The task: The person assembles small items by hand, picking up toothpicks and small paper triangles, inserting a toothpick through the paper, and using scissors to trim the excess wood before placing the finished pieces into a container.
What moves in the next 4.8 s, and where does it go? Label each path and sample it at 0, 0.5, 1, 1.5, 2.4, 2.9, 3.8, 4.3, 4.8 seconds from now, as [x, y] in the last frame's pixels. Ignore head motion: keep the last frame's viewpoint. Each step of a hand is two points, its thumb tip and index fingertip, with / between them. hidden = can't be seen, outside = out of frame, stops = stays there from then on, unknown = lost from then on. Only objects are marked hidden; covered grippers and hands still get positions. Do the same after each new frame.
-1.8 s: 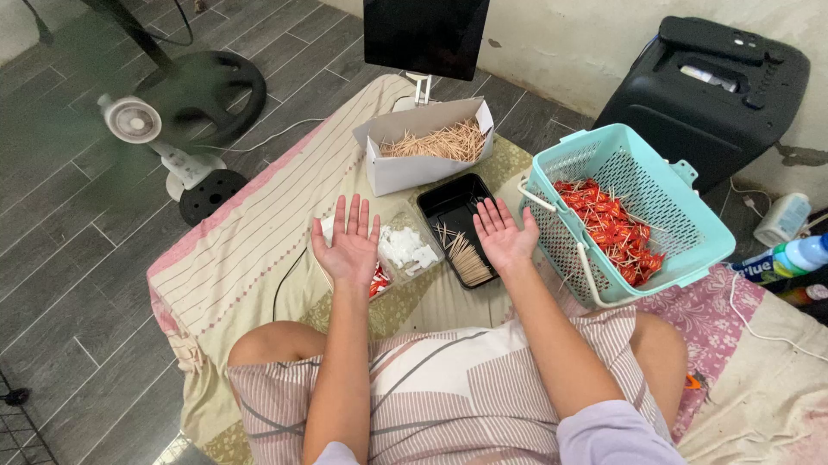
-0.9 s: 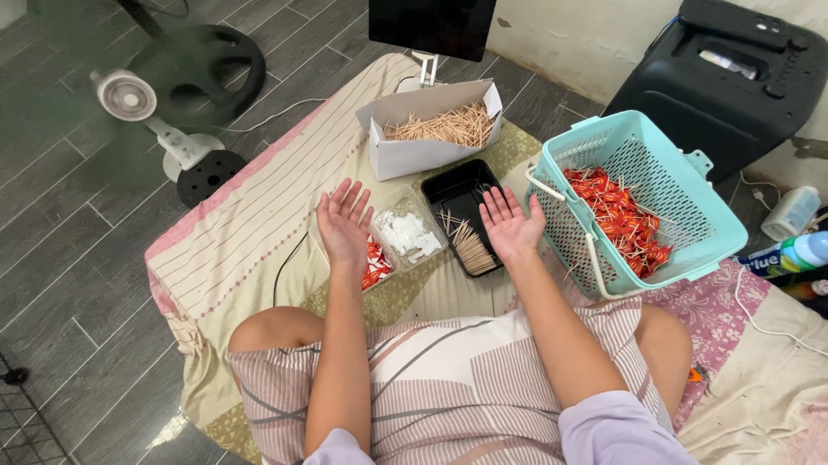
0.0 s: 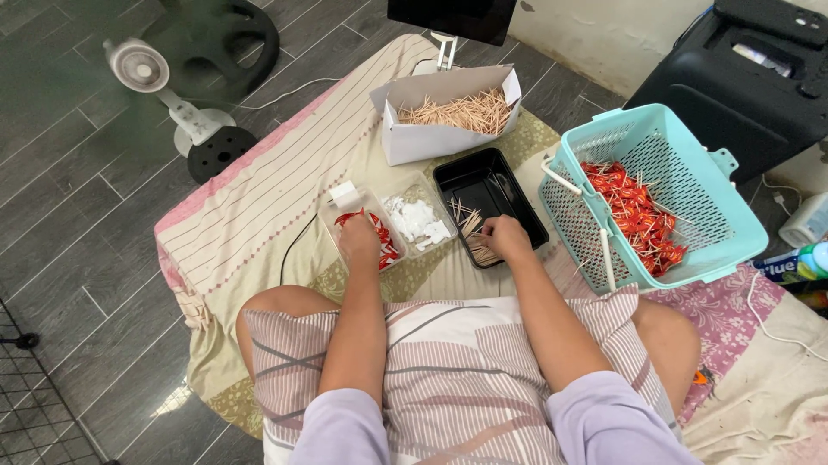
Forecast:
red and white paper flag: hidden hidden [368, 204] [378, 204] [401, 187] [428, 180] [444, 167] [456, 173] [460, 170]
wooden toothpick: hidden hidden [460, 204] [455, 206] [445, 209] [459, 175] [465, 172] [470, 174] [475, 171]
left hand: [364, 223]/[366, 228] [368, 225]/[369, 223] [361, 211]/[360, 211] [376, 199]/[377, 197] [402, 192]/[392, 171] [419, 185]/[421, 174] [445, 182]/[444, 168] [457, 189]/[457, 174] [462, 188]/[461, 165]
right hand: [485, 242]/[486, 235] [491, 218]/[492, 213] [462, 215]/[466, 205] [447, 226]/[446, 226] [455, 208]/[460, 214] [469, 189]/[467, 189] [478, 179]/[481, 172] [483, 179]/[484, 169] [487, 173]/[487, 166]

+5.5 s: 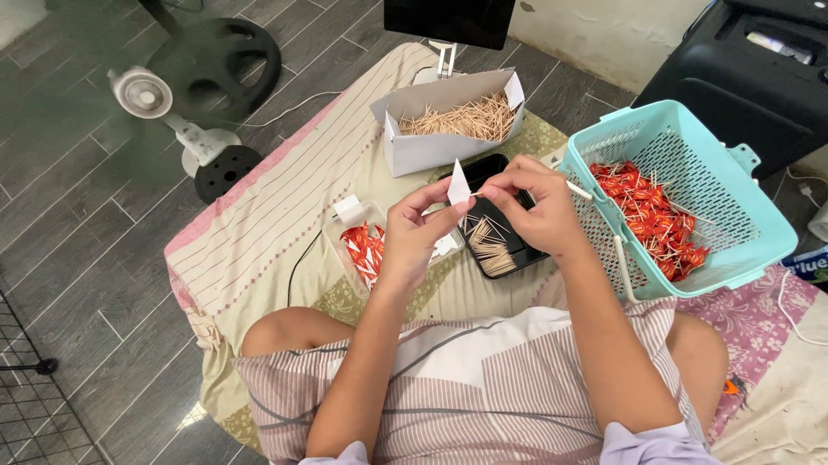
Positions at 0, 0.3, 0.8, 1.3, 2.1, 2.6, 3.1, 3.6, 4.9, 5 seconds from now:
red and white paper flag: [458, 186] [460, 186] [463, 193] [464, 206] [455, 191] [454, 191] [456, 191] [460, 195] [456, 208] [456, 208]
wooden toothpick: [475, 194] [480, 183] [479, 187] [480, 188] [468, 196] [467, 198] [467, 198] [470, 192] [470, 213] [470, 213]
left hand: [462, 209]/[457, 178] [462, 209]/[457, 178] [465, 214]/[464, 184] [468, 224]/[469, 183] [460, 214]/[430, 156] [460, 214]/[430, 157] [464, 215]/[435, 156] [434, 199]/[431, 162] [457, 225]/[455, 224] [457, 224]/[455, 225]
right hand: [488, 193]/[488, 187] [496, 180]/[495, 179] [492, 186]/[493, 182] [496, 185]/[496, 181] [484, 197]/[483, 187] [481, 199]/[481, 189] [483, 199]/[483, 190] [487, 195]/[484, 187] [480, 216]/[477, 210] [481, 217]/[477, 211]

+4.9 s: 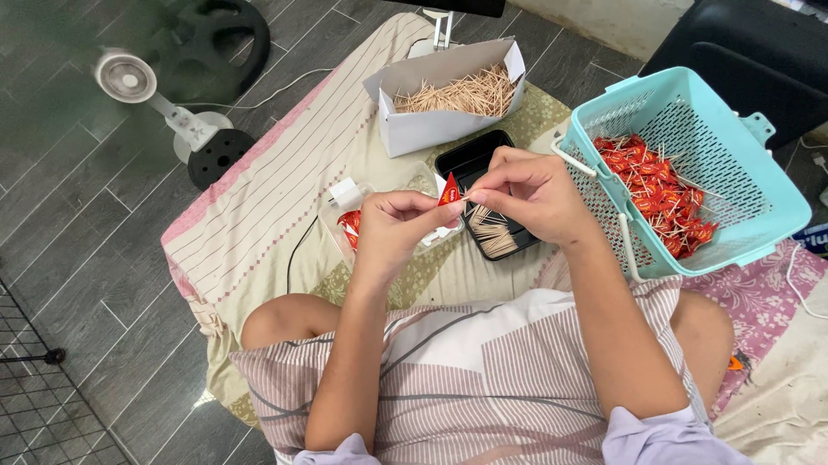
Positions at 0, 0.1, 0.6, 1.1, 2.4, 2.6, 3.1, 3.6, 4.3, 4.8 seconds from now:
red and white paper flag: [450, 192] [450, 192] [451, 193] [451, 193] [446, 209] [449, 210] [450, 217] [450, 218] [446, 226] [455, 185]
wooden toothpick: [466, 198] [466, 198] [467, 200] [467, 201] [469, 216] [471, 216] [470, 221] [468, 222] [466, 226] [472, 191]
left hand: [452, 210]/[450, 210] [452, 210]/[450, 211] [454, 211]/[450, 216] [455, 212]/[452, 217] [456, 225]/[459, 221] [461, 231]/[459, 222] [452, 220]/[456, 215] [452, 221]/[454, 219] [419, 197]/[427, 189] [432, 196]/[393, 133]
right hand: [477, 200]/[473, 194] [477, 201]/[473, 195] [478, 202]/[475, 196] [481, 202]/[476, 196] [480, 220]/[479, 213] [482, 218]/[481, 211] [480, 226]/[481, 221] [479, 228]/[478, 222] [478, 227]/[476, 224] [487, 194]/[486, 189]

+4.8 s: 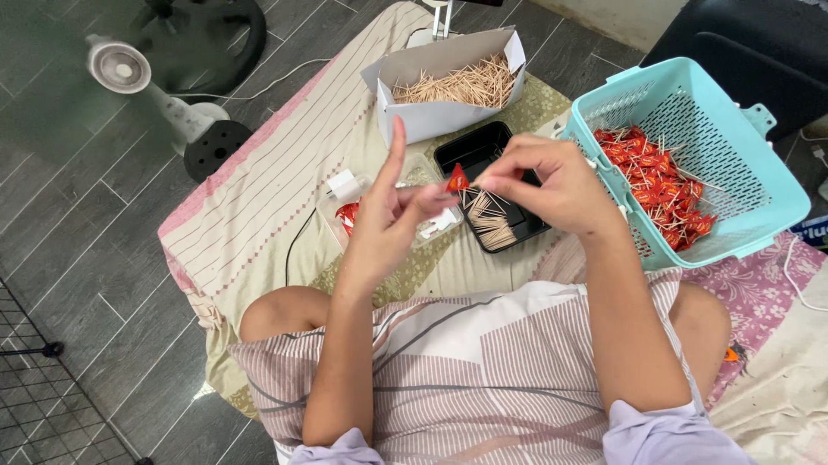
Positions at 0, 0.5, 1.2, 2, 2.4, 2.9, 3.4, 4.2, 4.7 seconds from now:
red and white paper flag: [457, 180] [483, 163] [446, 172] [457, 159] [461, 155] [448, 168] [468, 154] hidden hidden
wooden toothpick: [474, 185] [497, 150] [464, 164] [475, 150] [479, 152] [473, 161] [491, 145] hidden hidden
left hand: [433, 190]/[395, 126] [409, 162]/[429, 163] [450, 176]/[461, 171] [450, 171]/[460, 167] [464, 168]/[436, 123] [467, 171]/[421, 114] [476, 189]/[443, 130] [358, 194]/[354, 198] [366, 217]/[365, 217]
right hand: [488, 188]/[487, 184] [510, 157]/[511, 143] [474, 165]/[476, 152] [485, 155]/[492, 148] [489, 156]/[494, 146] [478, 163]/[488, 154] [497, 149]/[506, 141] [594, 116]/[601, 103] [490, 218]/[491, 212]

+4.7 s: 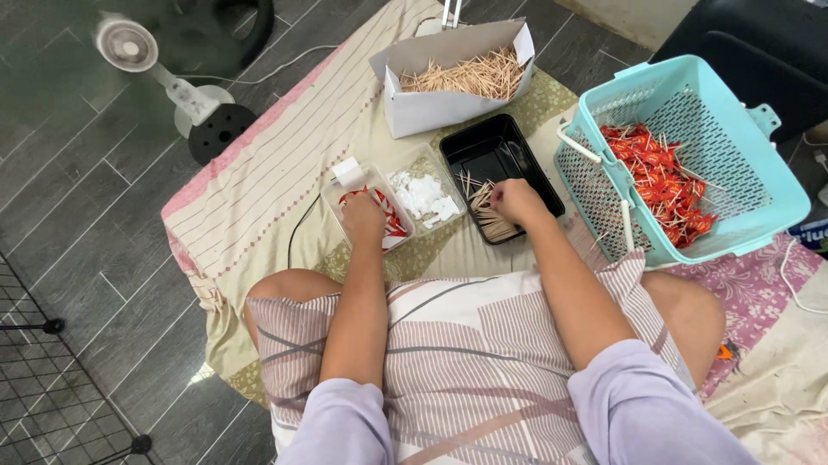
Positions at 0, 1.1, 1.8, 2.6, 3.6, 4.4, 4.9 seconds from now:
red and white paper flag: hidden [411, 154] [406, 154] [407, 151] [436, 166] [443, 147] [416, 141]
wooden toothpick: hidden hidden [464, 175] hidden [454, 161] [491, 124] [487, 112]
left hand: [369, 202]/[368, 203] [397, 156]/[400, 151] [404, 160]/[401, 148] [407, 158]/[404, 149] [432, 176]/[431, 156] [429, 154]/[411, 124] [418, 152]/[388, 130]
right hand: [494, 206]/[494, 201] [453, 209]/[445, 205] [464, 179]/[470, 170] [458, 204]/[454, 202] [472, 164]/[468, 156] [501, 135]/[501, 126] [488, 130]/[486, 127]

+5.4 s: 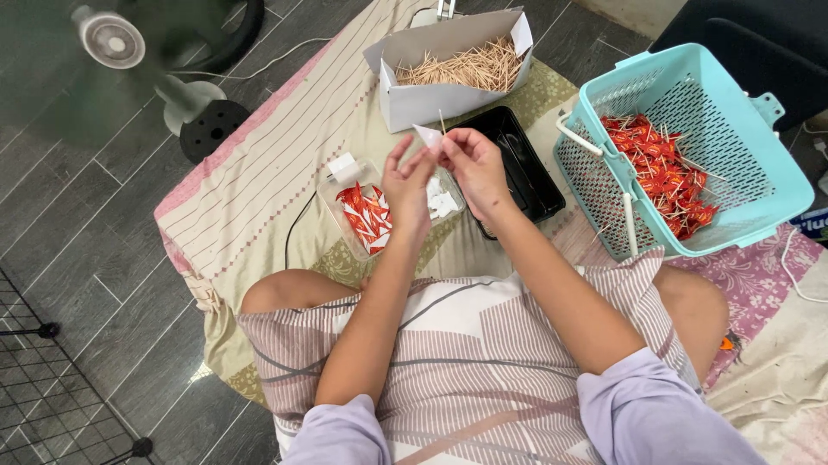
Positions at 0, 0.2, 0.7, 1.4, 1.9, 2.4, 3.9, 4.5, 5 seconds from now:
red and white paper flag: [428, 137] [438, 141] [449, 176] [447, 186] [433, 136] [442, 138] [458, 140] [452, 158] [445, 151]
wooden toothpick: [442, 124] [446, 125] hidden hidden [451, 148] [454, 147] [450, 144] [455, 147] [460, 150]
left hand: [430, 153]/[407, 136] [436, 161]/[427, 139] [442, 187]/[455, 179] [437, 194]/[447, 188] [430, 159]/[432, 145] [437, 162]/[438, 142] [454, 167]/[457, 152] [438, 166]/[445, 154] [431, 158]/[435, 150]
right hand: [447, 143]/[444, 140] [458, 137]/[458, 135] [458, 164]/[456, 161] [455, 173]/[453, 171] [469, 153]/[469, 147] [468, 152]/[469, 142] [472, 149]/[468, 143] [467, 164]/[463, 159] [476, 152]/[476, 147]

